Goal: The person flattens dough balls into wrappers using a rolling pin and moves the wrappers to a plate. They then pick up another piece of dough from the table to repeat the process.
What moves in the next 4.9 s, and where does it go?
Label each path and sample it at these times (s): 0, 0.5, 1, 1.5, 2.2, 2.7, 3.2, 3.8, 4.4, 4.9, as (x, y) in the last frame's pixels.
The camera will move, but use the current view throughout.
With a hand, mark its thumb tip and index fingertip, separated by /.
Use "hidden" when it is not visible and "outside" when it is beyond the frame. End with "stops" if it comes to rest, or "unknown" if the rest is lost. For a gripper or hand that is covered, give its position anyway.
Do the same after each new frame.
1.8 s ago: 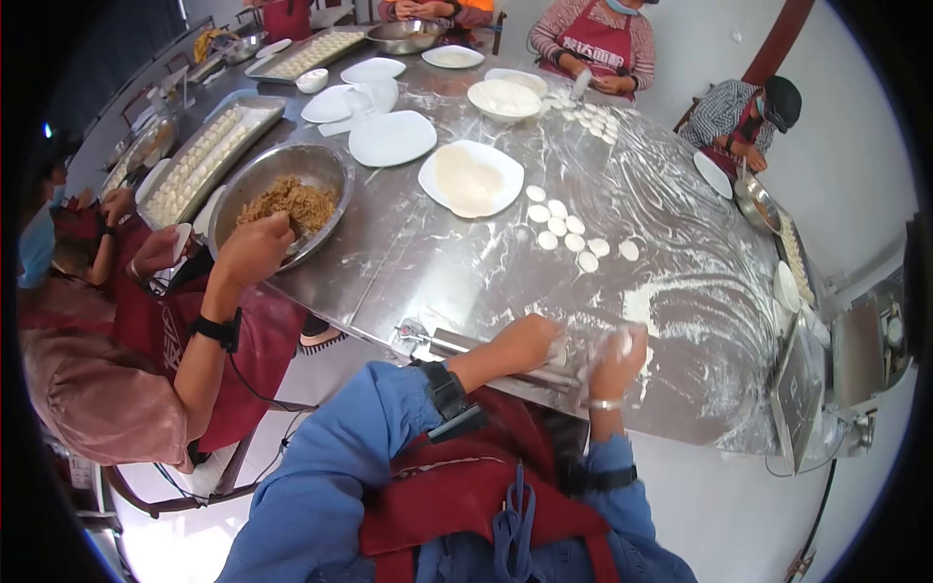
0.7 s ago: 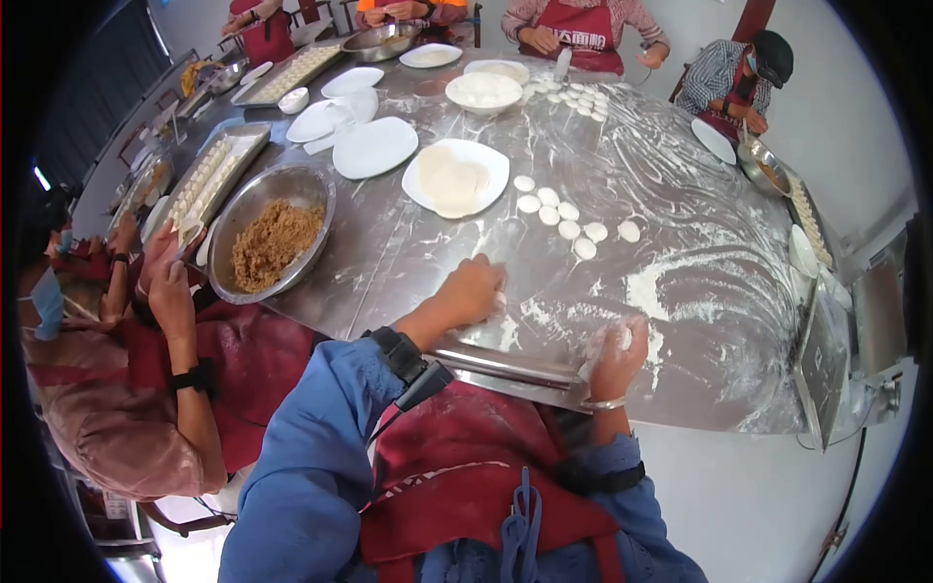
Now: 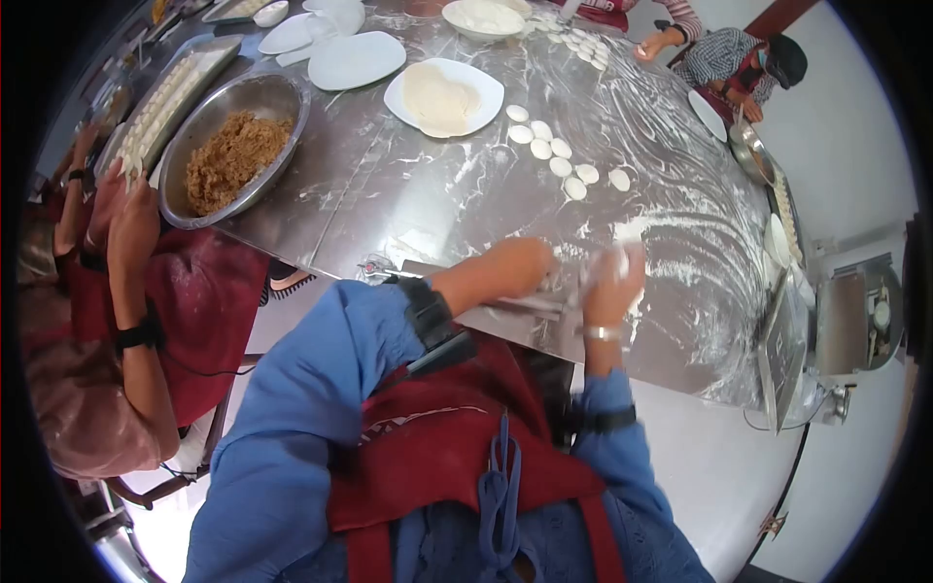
steel rolling pin: (488, 291) (492, 291) (493, 308) (493, 308) (488, 284) (493, 304) (488, 313) (483, 282) (486, 287) (490, 304)
white dough piece: (545, 283) (533, 280) (526, 288) (532, 292) (540, 278) (532, 287) (524, 290) (522, 300) (533, 290) (533, 288)
left hand: (542, 282)/(541, 275) (534, 268)/(528, 260) (523, 268)/(519, 263) (525, 266)/(526, 262) (540, 260)/(540, 258) (531, 266)/(531, 262) (528, 263)/(528, 259) (541, 264)/(544, 257) (543, 265)/(546, 259) (535, 270)/(537, 262)
right hand: (611, 251)/(609, 259) (606, 249)/(608, 258) (606, 260)/(608, 265) (603, 278)/(605, 285) (606, 241)/(608, 249) (608, 274)/(608, 281) (601, 280)/(603, 282) (605, 242)/(609, 245) (607, 247)/(608, 252) (605, 272)/(609, 276)

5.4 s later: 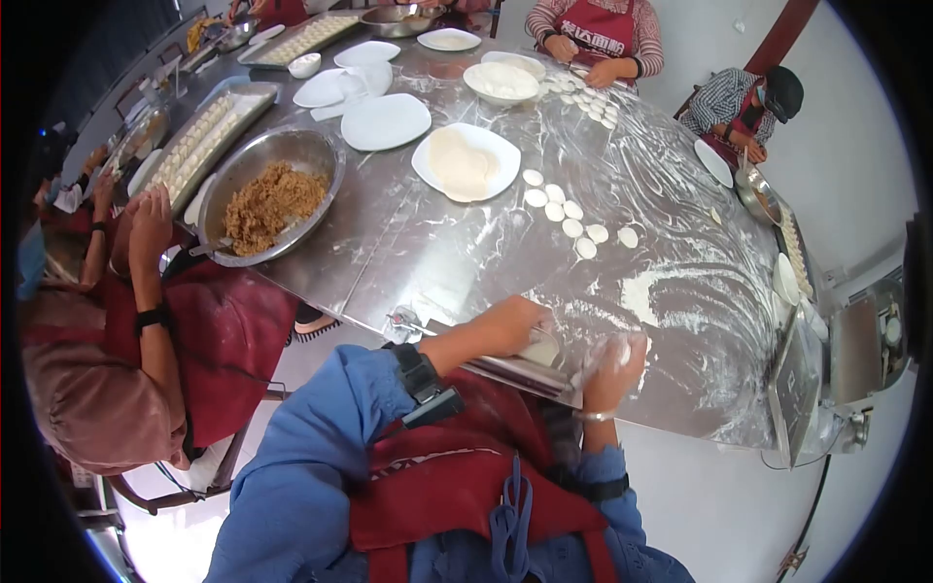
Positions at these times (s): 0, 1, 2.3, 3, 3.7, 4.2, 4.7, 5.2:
steel rolling pin: (503, 364) (546, 362) (504, 360) (505, 353) (499, 332) (500, 330) (500, 341) (500, 346)
white dough piece: (536, 347) (460, 167) stops
white dough piece: (627, 236) (639, 237) (538, 345) (542, 341) (546, 350) (541, 349) (541, 346) (546, 341)
left hand: (537, 329)/(543, 322) (624, 255)/(640, 230) (534, 341)/(535, 330) (544, 323)/(541, 318) (555, 318)/(549, 316) (556, 315)/(550, 309) (552, 321)/(549, 316) (545, 327)/(544, 320)
right hand: (616, 338)/(613, 343) (612, 330)/(613, 333) (621, 321)/(622, 329) (611, 315)/(613, 319) (608, 282)/(612, 285) (610, 277)/(613, 280) (612, 303)/(617, 307) (612, 316)/(617, 318)

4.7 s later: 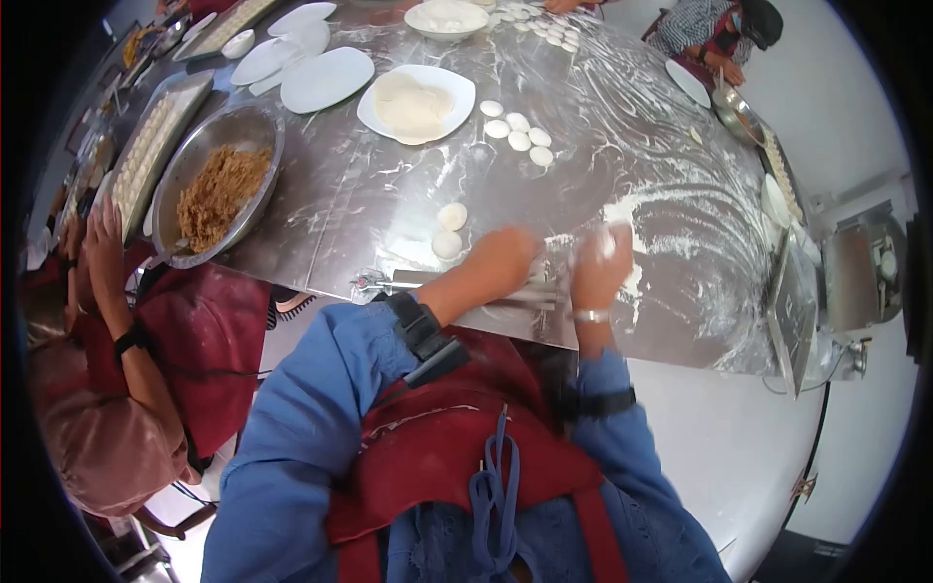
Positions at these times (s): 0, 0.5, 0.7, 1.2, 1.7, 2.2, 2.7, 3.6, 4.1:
white dough piece: (522, 289) (526, 281) (526, 281) (513, 301) (509, 305) (508, 308) (513, 311) (406, 114) (403, 116)
white dough piece: (452, 216) (452, 216) (452, 216) (452, 216) (452, 216) (452, 216) (452, 216) (452, 216) (430, 214)
left hand: (530, 259)/(527, 254) (524, 267)/(522, 259) (527, 268)/(525, 260) (535, 259)/(534, 253) (537, 265)/(536, 261) (530, 261)/(532, 258) (532, 267)/(529, 262) (395, 147)/(387, 133) (436, 218)/(428, 203)
right hand: (594, 234)/(600, 238) (596, 248)/(601, 249) (595, 235)/(600, 239) (593, 218)/(598, 220) (592, 218)/(597, 224) (594, 229)/(600, 233) (598, 248)/(604, 253) (601, 258)/(601, 264) (598, 262)/(600, 269)

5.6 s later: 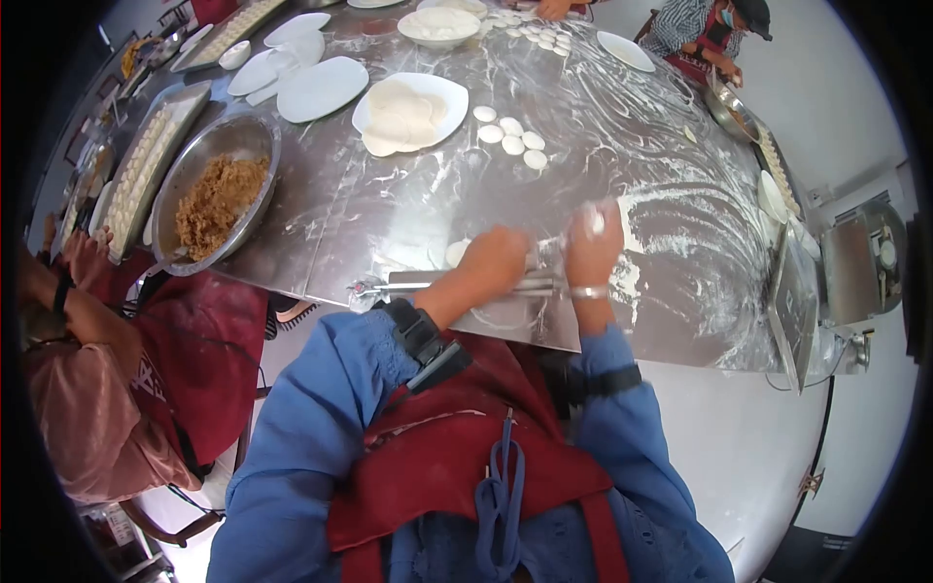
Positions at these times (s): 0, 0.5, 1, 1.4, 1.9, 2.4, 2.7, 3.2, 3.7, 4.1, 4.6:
steel rolling pin: (472, 283) (475, 294) (482, 312) (479, 307) (480, 315) (481, 318) (475, 295) (479, 310) (484, 320) stops
white dough piece: (525, 280) (524, 283) (522, 290) (526, 288) (515, 290) (513, 295) (525, 286) (516, 284) (508, 292) stops
left hand: (527, 259)/(517, 257) (522, 264)/(515, 259) (518, 268)/(511, 265) (519, 272)/(523, 261) (514, 266)/(512, 261) (506, 271)/(509, 264) (523, 274)/(521, 268) (509, 270)/(516, 259) stops
right hand: (583, 212)/(588, 215) (588, 242)/(596, 244) (590, 265)/(595, 267) (590, 256)/(594, 261) (592, 260)/(596, 265) (591, 275)/(594, 281) (589, 246)/(595, 249) (591, 261)/(597, 263) (590, 279)/(593, 284) (598, 265)/(599, 275) (588, 276)/(592, 280)

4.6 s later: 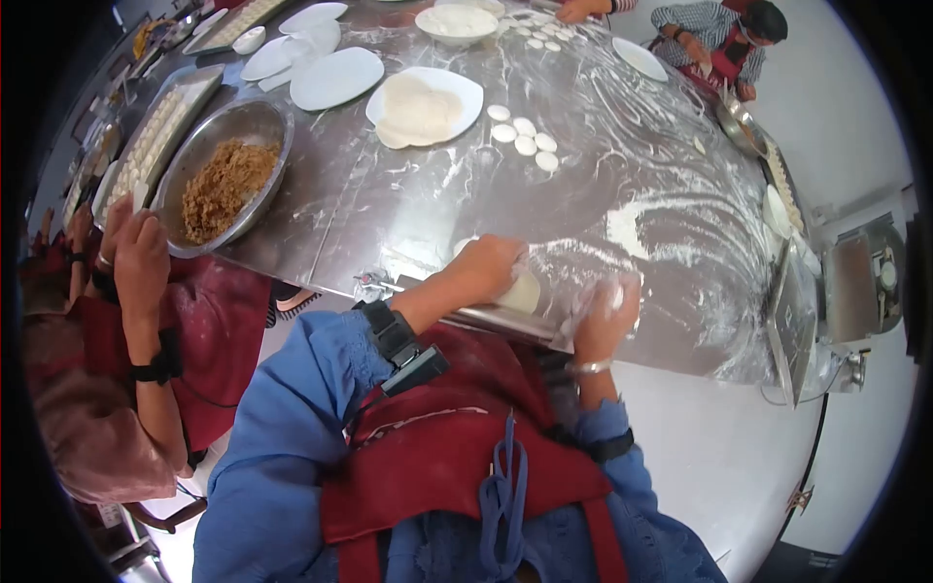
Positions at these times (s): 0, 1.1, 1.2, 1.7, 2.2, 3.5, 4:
steel rolling pin: (488, 316) (479, 304) (478, 302) (479, 306) (487, 308) (478, 277) (478, 275)
white dough piece: (519, 291) (413, 105) stops
white dough piece: hidden (456, 232) (453, 223) (469, 248) (527, 272) (528, 287) (526, 288)
left hand: (519, 266)/(519, 264) (457, 246)/(463, 232) (456, 230)/(452, 216) (463, 245)/(470, 234) (524, 263)/(527, 257) (533, 257)/(526, 252) (542, 255)/(538, 248)
right hand: (595, 280)/(599, 284) (602, 262)/(604, 266) (603, 262)/(603, 266) (601, 268)/(603, 271) (603, 271)/(605, 278) (593, 212)/(597, 217) (592, 205)/(597, 210)

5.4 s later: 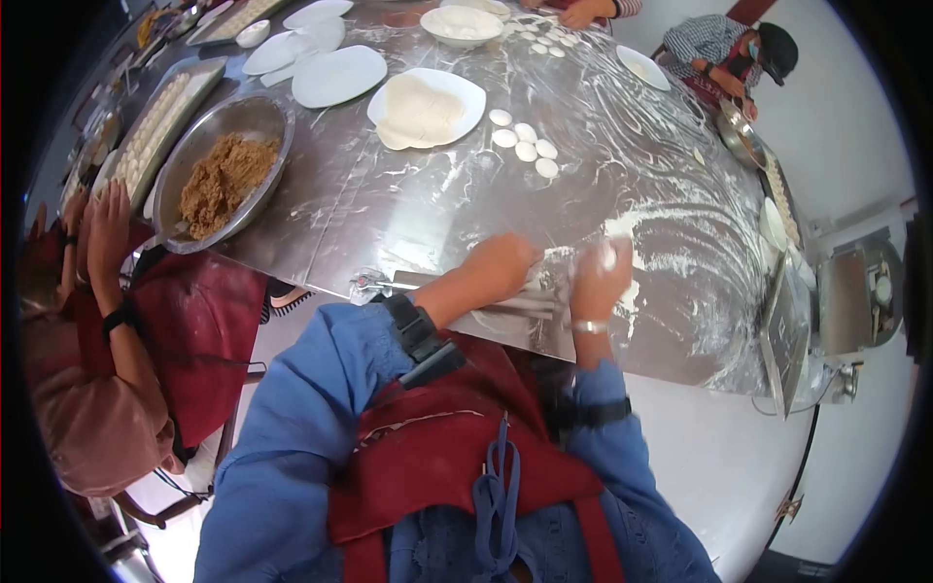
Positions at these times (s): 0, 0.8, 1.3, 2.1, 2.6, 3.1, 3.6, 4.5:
steel rolling pin: (475, 294) (474, 282) (474, 288) (471, 313) (487, 309) (478, 312) (477, 299) (479, 307)
white dough piece: (522, 291) (506, 301) (502, 309) (440, 135) (410, 108) stops
white dough piece: (547, 168) (547, 168) (547, 168) (547, 168) (546, 179) (503, 286) (521, 291) (523, 292)
left hand: (524, 270)/(526, 265) (531, 261)/(534, 256) (522, 267)/(523, 263) (418, 120)/(415, 109) (546, 197)/(549, 191) (505, 279)/(503, 267) (522, 273)/(517, 266) (520, 272)/(514, 267)
right hand: (594, 247)/(598, 250) (590, 224)/(595, 230) (594, 233)/(598, 238) (595, 282)/(597, 287) (599, 266)/(600, 271) (600, 271)/(602, 276) (595, 259)/(600, 263) (594, 264)/(599, 268)

